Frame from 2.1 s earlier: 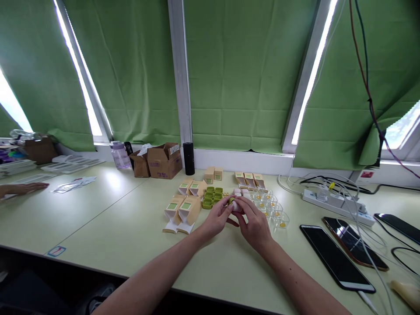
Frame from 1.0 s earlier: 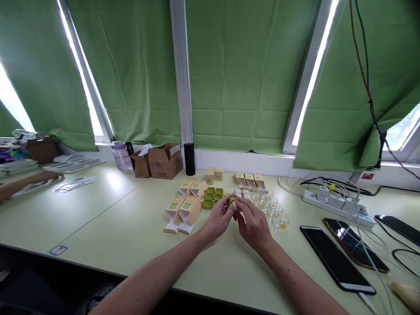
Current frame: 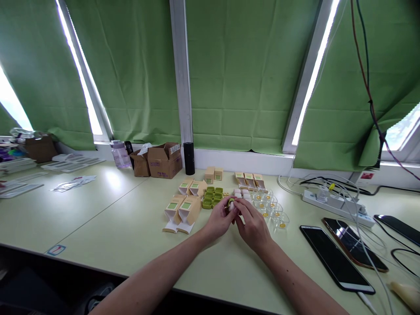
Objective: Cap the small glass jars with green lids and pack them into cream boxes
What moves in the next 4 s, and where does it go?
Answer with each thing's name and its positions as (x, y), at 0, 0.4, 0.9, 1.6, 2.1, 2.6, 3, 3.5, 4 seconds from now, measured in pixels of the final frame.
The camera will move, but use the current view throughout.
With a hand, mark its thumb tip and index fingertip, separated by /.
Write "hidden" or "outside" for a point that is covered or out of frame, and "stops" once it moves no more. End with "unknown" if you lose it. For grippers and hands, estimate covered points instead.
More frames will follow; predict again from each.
green lid with white insert: (231, 204) (231, 204) (231, 203) (237, 203) (233, 201) (227, 195) stops
small clear glass jar: hidden hidden hidden hidden hidden hidden (262, 215) (254, 219) (245, 222)
left hand: (240, 207)/(240, 200) (240, 207)/(240, 201) (237, 206)/(234, 192) (229, 209)/(237, 197) (232, 208)/(232, 195) (228, 196)/(229, 201) stops
right hand: (238, 212)/(232, 202) (238, 212)/(231, 202) (238, 211)/(234, 199) (244, 199)/(241, 201) (247, 200)/(240, 209) (258, 203)/(259, 207) (268, 209)/(270, 215) (246, 214)/(251, 221) (248, 211)/(250, 206)

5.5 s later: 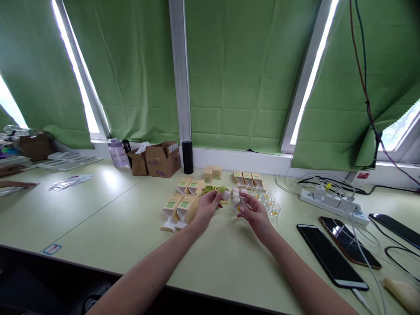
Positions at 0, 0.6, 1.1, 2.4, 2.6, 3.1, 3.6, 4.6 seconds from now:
green lid with white insert: (223, 192) (227, 196) (229, 198) (230, 203) (230, 203) (235, 201) stops
left hand: (223, 193)/(224, 196) (227, 196)/(226, 198) (231, 201)/(229, 199) (234, 210)/(230, 201) stops
right hand: (240, 207)/(241, 195) (236, 208)/(238, 197) (235, 208)/(236, 199) (231, 213)/(234, 198) (232, 212)/(236, 197) (238, 206)/(240, 194) (246, 201)/(242, 193) (237, 205)/(243, 192)

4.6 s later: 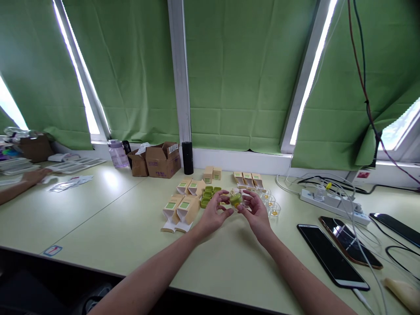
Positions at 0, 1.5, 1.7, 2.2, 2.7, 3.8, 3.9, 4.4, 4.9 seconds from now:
green lid with white insert: (236, 200) (234, 214) stops
small clear glass jar: (236, 202) (234, 219) stops
cream box with green label: (239, 178) (239, 178) (239, 178) (239, 178) (237, 176) (220, 173) (220, 172) (232, 190) (234, 199)
left hand: (235, 210)/(230, 195) (237, 224)/(235, 212) (237, 224)/(235, 213) (230, 212)/(231, 204) (226, 209)/(231, 203) (218, 171)/(221, 180) (220, 174)/(221, 179) (230, 196)/(227, 183) (225, 198)/(231, 198)
right hand: (238, 205)/(243, 193) (245, 204)/(245, 195) (244, 204)/(244, 197) (247, 193)/(242, 192) (233, 182)/(237, 191) (234, 208)/(226, 204) (236, 206)/(229, 203) (241, 200)/(243, 182) (245, 204)/(240, 195)

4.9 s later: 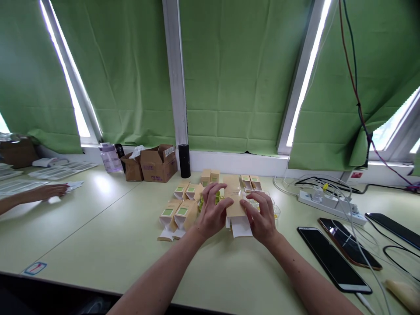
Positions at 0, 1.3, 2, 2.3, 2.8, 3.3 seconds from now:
cream box with green label: (236, 207) (236, 192) (239, 191) (238, 192) stops
left hand: (225, 203)/(232, 204) (231, 193)/(224, 187) (233, 206)/(234, 192) (233, 203)/(233, 193) stops
right hand: (246, 209)/(241, 200) (246, 204)/(242, 193) (244, 205)/(244, 191) (244, 207)/(243, 192) stops

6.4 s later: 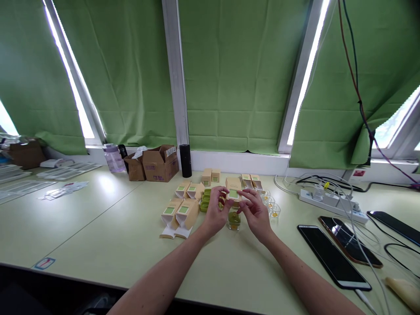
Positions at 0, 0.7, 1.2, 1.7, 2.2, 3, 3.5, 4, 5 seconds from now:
green lid with white insert: (234, 218) (234, 218) (234, 218) (234, 218) (233, 218) (240, 210) (239, 211) (249, 198) (244, 202)
small clear glass jar: (234, 225) (234, 225) (234, 225) (234, 225) (233, 225) (240, 216) (239, 216) (248, 203) (242, 205)
cream box with green label: (234, 191) (233, 190) (234, 185) (230, 185) (223, 190) (227, 215) (226, 216) (229, 217) (234, 222)
left hand: (232, 198)/(228, 193) (231, 199)/(228, 193) (230, 200)/(228, 187) (229, 196)/(222, 184) (228, 199)/(220, 187) (224, 222)/(220, 211) (221, 213)/(221, 202) (222, 207)/(224, 207) (224, 214)/(231, 198)
right hand: (242, 203)/(239, 193) (242, 201)/(238, 193) (238, 208)/(235, 192) (240, 213)/(238, 192) (236, 217)/(233, 210) (243, 216)/(238, 206) (242, 218)/(238, 207) (248, 204)/(251, 194) (244, 209)/(245, 197)

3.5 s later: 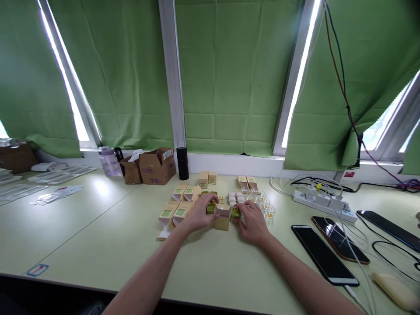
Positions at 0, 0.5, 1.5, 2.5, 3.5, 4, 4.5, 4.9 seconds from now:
green lid with white insert: (236, 213) (244, 200) (239, 204) (230, 216) (230, 220) stops
small clear glass jar: (236, 218) (244, 204) (238, 207) (230, 221) hidden hidden hidden hidden
cream box with green label: (222, 218) (225, 219) (230, 224) stops
left hand: (217, 215)/(218, 205) (219, 209)/(220, 209) (221, 216)/(227, 200) (219, 219)/(227, 199) (220, 219)/(227, 199) (221, 213)/(227, 200) (225, 214)/(226, 202) (229, 215)/(225, 203)
right hand: (238, 220)/(235, 209) (244, 206)/(246, 196) (240, 210)/(241, 199) (236, 216)/(233, 216) (233, 215)/(230, 220) (243, 204)/(240, 208) unknown

